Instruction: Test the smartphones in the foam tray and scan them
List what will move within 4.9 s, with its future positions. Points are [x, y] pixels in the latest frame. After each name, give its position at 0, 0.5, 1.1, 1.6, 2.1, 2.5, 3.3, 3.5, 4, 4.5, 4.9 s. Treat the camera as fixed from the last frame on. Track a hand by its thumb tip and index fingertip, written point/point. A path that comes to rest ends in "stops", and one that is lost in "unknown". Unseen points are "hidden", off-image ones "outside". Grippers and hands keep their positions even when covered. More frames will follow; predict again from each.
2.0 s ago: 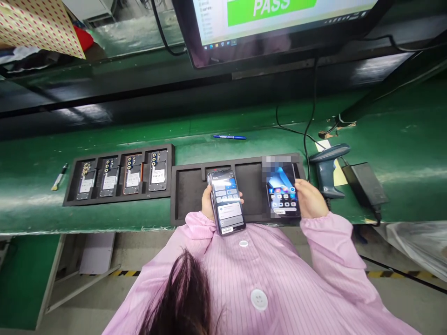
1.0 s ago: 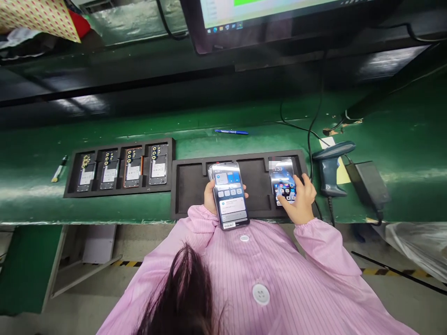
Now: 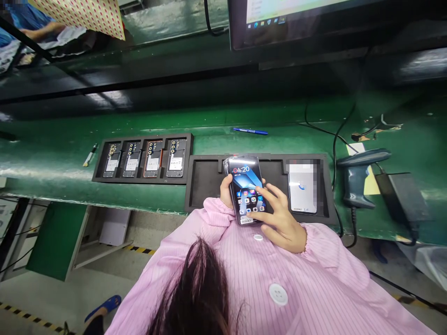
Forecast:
smartphone: [247, 190] [250, 189] [254, 196] [270, 190] [267, 186] stops
smartphone: hidden hidden [248, 196] [229, 187] [232, 188] [239, 193] [242, 192] [242, 192] [241, 192] [251, 195] [249, 194]
left hand: [230, 174]/[259, 175] [234, 175]/[259, 175] [259, 182]/[257, 183] [224, 176]/[236, 172] [225, 177]/[241, 172] [227, 176]/[250, 179] [232, 178]/[251, 178] [231, 178]/[250, 178] [230, 178]/[249, 178] [239, 181]/[259, 186] [237, 180]/[260, 187]
right hand: [261, 224]/[246, 216] [274, 214]/[262, 214] [247, 210]/[253, 191] [261, 200]/[277, 186] [294, 193]/[315, 181] [311, 200]/[340, 190] [285, 192]/[303, 176] [285, 194]/[300, 177] [293, 201]/[291, 193] [254, 166]/[247, 163] [253, 168]/[250, 168]

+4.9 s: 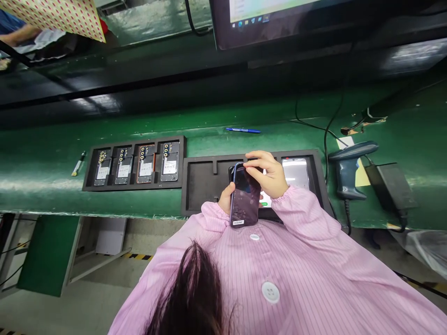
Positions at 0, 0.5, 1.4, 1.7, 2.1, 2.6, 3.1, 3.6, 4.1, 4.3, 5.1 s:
smartphone: [245, 195] [242, 190] [240, 186] [242, 189] [244, 190] [234, 185] [230, 183] stops
smartphone: hidden hidden hidden hidden [221, 196] [193, 194] [204, 200] [202, 198] [200, 191] [201, 191] [199, 187]
left hand: [232, 181]/[256, 187] [225, 173]/[253, 178] [223, 171]/[248, 170] [231, 174]/[247, 174] [209, 178]/[228, 177] [162, 177]/[198, 174] [187, 175]/[219, 185] [184, 173]/[216, 183] [179, 169]/[209, 172] [180, 170]/[212, 173] [174, 170]/[204, 171]
right hand: [248, 168]/[244, 168] [274, 165]/[275, 168] [259, 217]/[244, 216] [264, 179]/[251, 173] [251, 179]/[247, 182] [236, 173]/[237, 179] [189, 172]/[184, 170] [208, 173]/[209, 175] [197, 220]/[212, 175] [198, 207]/[217, 171] [195, 215]/[210, 176]

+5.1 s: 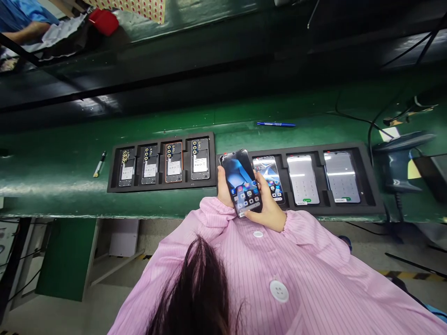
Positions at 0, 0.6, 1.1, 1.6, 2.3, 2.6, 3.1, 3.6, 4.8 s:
left hand: [218, 165]/[251, 165] [213, 164]/[236, 165] [217, 159]/[242, 164] [227, 164]/[243, 170] [219, 191]/[213, 184] [216, 188]/[210, 185] [216, 189]/[213, 188] stops
right hand: [243, 212]/[257, 171] [274, 206]/[266, 198] [250, 210]/[241, 199] [306, 205]/[307, 196] [329, 208]/[322, 201] [339, 201]/[333, 192] [343, 198]/[335, 191] [336, 196]/[329, 188] [310, 203]/[300, 196]

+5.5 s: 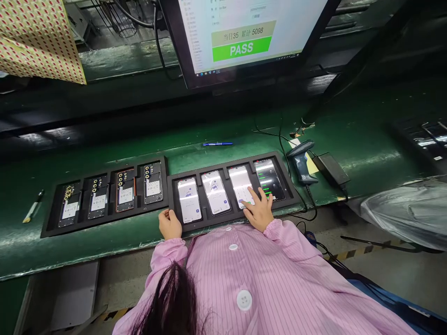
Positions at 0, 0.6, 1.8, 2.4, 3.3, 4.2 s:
right hand: [247, 208]/[242, 204] [244, 205]/[239, 200] [232, 212]/[227, 206] [229, 219]/[226, 217] [226, 210]/[225, 207] [218, 213]/[215, 207]

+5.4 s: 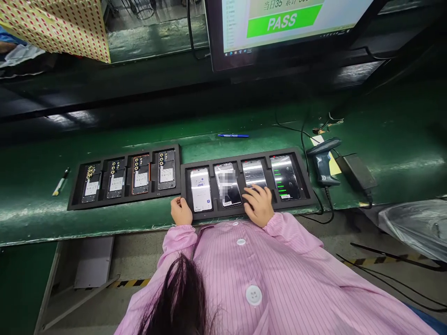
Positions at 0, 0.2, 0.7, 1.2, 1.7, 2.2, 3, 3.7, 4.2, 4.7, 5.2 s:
left hand: [182, 199]/[181, 199] [182, 199]/[181, 199] [182, 199]/[181, 199] [182, 200]/[181, 199] [182, 200]/[182, 200] [182, 200]/[182, 199] [195, 222]/[185, 198] [196, 225]/[187, 198] [195, 223]/[186, 196] stops
right hand: [245, 203]/[241, 198] [258, 203]/[255, 201] [241, 207]/[238, 206] [230, 200]/[228, 199] [228, 193]/[227, 190] [247, 188]/[246, 186] [212, 207]/[211, 204] [206, 212]/[205, 206] [206, 210]/[206, 211] [206, 206]/[208, 205] [205, 205]/[206, 202]

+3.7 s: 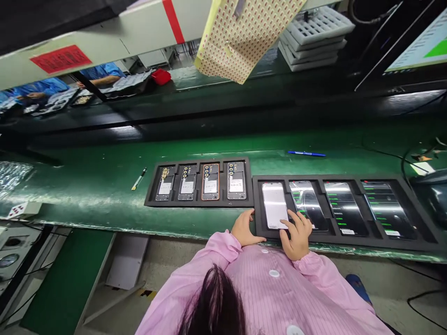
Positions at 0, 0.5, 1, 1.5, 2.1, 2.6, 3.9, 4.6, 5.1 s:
right hand: [282, 229]/[280, 223] [284, 227]/[279, 229] [283, 223]/[281, 222] [281, 221]/[279, 218] [281, 224]/[277, 220] [275, 226]/[271, 220] [274, 219]/[271, 211] [287, 222]/[282, 217] [276, 217]/[271, 214]

